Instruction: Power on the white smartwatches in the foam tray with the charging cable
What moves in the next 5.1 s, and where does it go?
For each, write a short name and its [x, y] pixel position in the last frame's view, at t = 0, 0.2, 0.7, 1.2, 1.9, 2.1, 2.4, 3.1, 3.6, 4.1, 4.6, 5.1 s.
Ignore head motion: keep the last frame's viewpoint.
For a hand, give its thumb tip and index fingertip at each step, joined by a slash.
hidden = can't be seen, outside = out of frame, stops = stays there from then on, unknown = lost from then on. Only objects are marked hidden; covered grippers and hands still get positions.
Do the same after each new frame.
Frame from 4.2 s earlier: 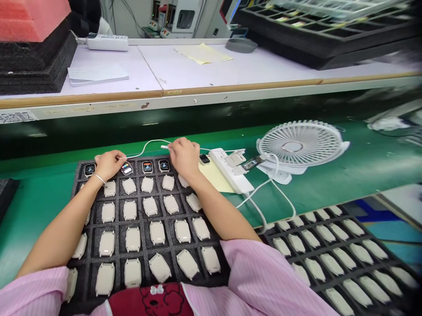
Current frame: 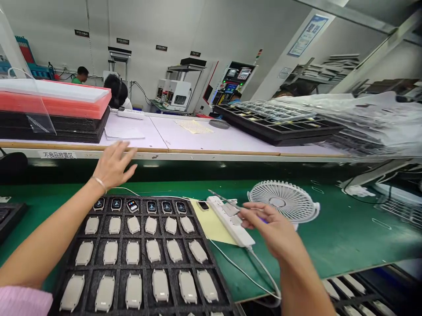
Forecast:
blue-capped pen: [239, 207] [237, 199] [191, 128] [140, 119] [144, 113] [143, 113] [145, 112] [145, 111] [146, 111] [145, 111] [158, 118] [150, 133]
left hand: [132, 164]/[133, 150] [136, 151]/[126, 137] [126, 160]/[129, 141] [122, 156]/[130, 141] [123, 154]/[130, 140] [123, 154]/[130, 140] [123, 153]/[130, 140] [123, 154]/[130, 140] [123, 154]/[131, 140] [123, 153]/[131, 141] [122, 156]/[130, 141] [118, 155]/[127, 142]
right hand: [236, 208]/[240, 205] [243, 198]/[245, 198] [191, 106]/[193, 121] [124, 122]/[125, 121] [131, 128]/[133, 128] [131, 128]/[132, 129] [132, 128]/[133, 128] [133, 127]/[134, 129] [133, 127]/[135, 128] [134, 127]/[136, 128] [155, 120]/[152, 120] [150, 131]/[148, 131]

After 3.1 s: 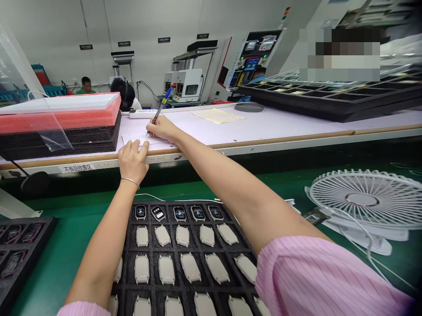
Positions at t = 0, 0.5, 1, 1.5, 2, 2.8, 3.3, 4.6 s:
blue-capped pen: [160, 109] [160, 108] [160, 108] [175, 114] [166, 132] [184, 119] [175, 131] [179, 130]
white charging cable: [152, 196] [152, 196] [152, 196] [152, 196] [152, 196] [152, 196] [152, 196] [178, 199]
left hand: [140, 159]/[146, 143] [141, 159]/[147, 143] [140, 159]/[147, 143] [140, 161]/[146, 144] [136, 161]/[143, 146] [133, 155]/[143, 146] [134, 155]/[144, 146] [129, 196]/[129, 196]
right hand: [148, 129]/[149, 131] [148, 128]/[150, 130] [149, 128]/[151, 129] [172, 116]/[168, 117] [167, 129]/[164, 130] [183, 124]/[177, 118] [180, 133]/[169, 132] [265, 238]/[259, 236]

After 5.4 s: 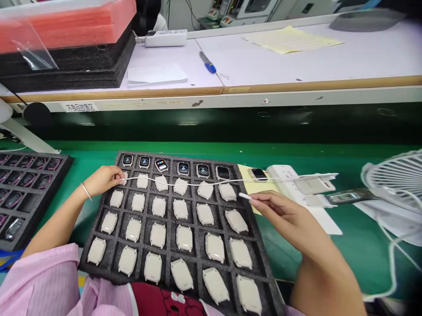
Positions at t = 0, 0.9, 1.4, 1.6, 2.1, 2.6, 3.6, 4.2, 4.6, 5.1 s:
white charging cable: [198, 184] [201, 188] [204, 189] [204, 179] [200, 178] [197, 177] [208, 182] [221, 165] stops
white charging cable with USB tester: [392, 272] outside [394, 275] [399, 280] [387, 265] [381, 250] [339, 246] [354, 239] [331, 233] [266, 217]
white smartwatch: [123, 178] [123, 178] [122, 176] [123, 168] [122, 173] [124, 174] hidden hidden hidden hidden
left hand: [122, 180]/[122, 180] [121, 181]/[118, 180] [122, 176]/[123, 170] [124, 167]/[123, 165] [124, 167]/[124, 168] [128, 167]/[123, 170] [137, 178]/[134, 180] [145, 175]/[143, 172] [144, 169]/[141, 176] [144, 171]/[139, 179]
right hand: [249, 198]/[244, 200] [246, 195]/[239, 197] [241, 195]/[232, 195] [242, 191]/[234, 191] [236, 187]/[228, 186] [241, 184]/[234, 186] [213, 187]/[207, 188] [211, 187]/[205, 187] [208, 182]/[206, 185] [191, 186]/[187, 191]

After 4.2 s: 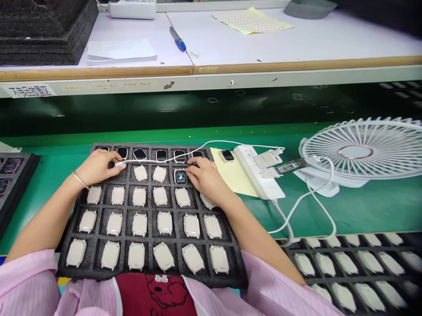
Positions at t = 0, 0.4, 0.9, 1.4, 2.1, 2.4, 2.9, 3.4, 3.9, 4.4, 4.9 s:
white charging cable: [194, 150] [195, 149] [194, 149] [195, 150] [202, 143] [204, 139] [204, 136] [190, 140] [200, 140] [221, 157] [186, 181]
white charging cable with USB tester: [295, 206] [295, 206] [278, 198] [289, 199] [291, 200] [295, 197] [299, 193] [322, 218] [323, 219] [328, 227] [305, 210]
white smartwatch: [208, 201] [208, 201] [208, 201] [208, 201] [208, 201] [208, 201] [208, 201] [208, 201] [213, 191] [215, 193] [213, 195]
left hand: [124, 168]/[121, 165] [122, 162]/[121, 169] [122, 164]/[118, 172] [126, 160]/[124, 162] [141, 170]/[137, 168] [142, 166]/[136, 174] [144, 161]/[137, 170] [122, 147]/[121, 148] [142, 161]/[140, 163] [168, 148]/[162, 152] [103, 197]/[105, 192]
right hand: [188, 172]/[183, 173] [184, 168]/[183, 171] [169, 173]/[166, 178] [168, 171]/[165, 175] [167, 171]/[167, 175] [167, 170]/[167, 174] [175, 158]/[173, 163] [221, 187]/[217, 191] [224, 192]/[216, 193] [226, 194]/[216, 193] [224, 192]/[220, 196]

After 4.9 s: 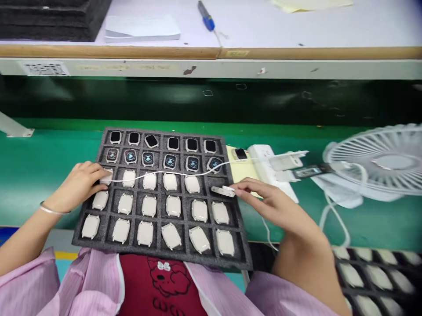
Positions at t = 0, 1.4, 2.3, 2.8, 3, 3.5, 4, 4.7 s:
white charging cable: [194, 175] hidden [200, 172] [201, 171] [196, 168] [193, 167] [189, 163] [188, 163]
white charging cable with USB tester: [324, 215] [311, 212] [309, 217] [311, 217] [314, 219] [297, 208] [298, 210] [289, 204]
white smartwatch: [129, 178] [129, 178] [129, 178] [129, 168] [129, 165] [129, 179] stops
right hand: [234, 189]/[229, 193] [208, 183]/[202, 185] [204, 179]/[199, 185] [206, 176]/[201, 184] [201, 172]/[197, 178] [183, 180]/[178, 184] [181, 176]/[178, 181] [178, 176]/[176, 180]

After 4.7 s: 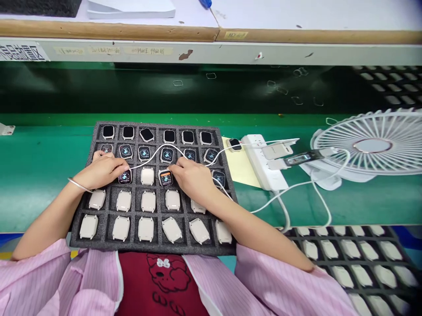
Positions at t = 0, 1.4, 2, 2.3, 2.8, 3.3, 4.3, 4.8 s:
white charging cable: [185, 156] [205, 161] [203, 164] [199, 153] [200, 152] [197, 175] [196, 170] [193, 171]
white charging cable with USB tester: [284, 191] [318, 202] [311, 200] [313, 201] [315, 201] [308, 214] [295, 206] [275, 204]
white smartwatch: [125, 176] [145, 176] [144, 173] [144, 159] [126, 161] stops
white smartwatch: [166, 177] [166, 162] stops
white smartwatch: [97, 199] [97, 199] [97, 199] [97, 199] [97, 199] [101, 186] stops
white smartwatch: [198, 205] [198, 205] [198, 205] [198, 205] [198, 205] [196, 186] [193, 185] hidden
white smartwatch: hidden [223, 204] [220, 200] [217, 184] [216, 184] hidden hidden [214, 184]
left hand: [127, 167]/[126, 172] [153, 168]/[145, 172] [148, 163]/[142, 169] [147, 150]/[139, 159] [141, 145]/[136, 146] [102, 188]/[101, 191] [105, 177]/[105, 178] [103, 175]/[109, 177]
right hand: [175, 170]/[173, 174] [237, 198]/[229, 202] [226, 188]/[220, 192] [223, 175]/[215, 178] [229, 174]/[225, 178] [211, 191]/[203, 191] [202, 178]/[197, 181] [184, 187]/[181, 190]

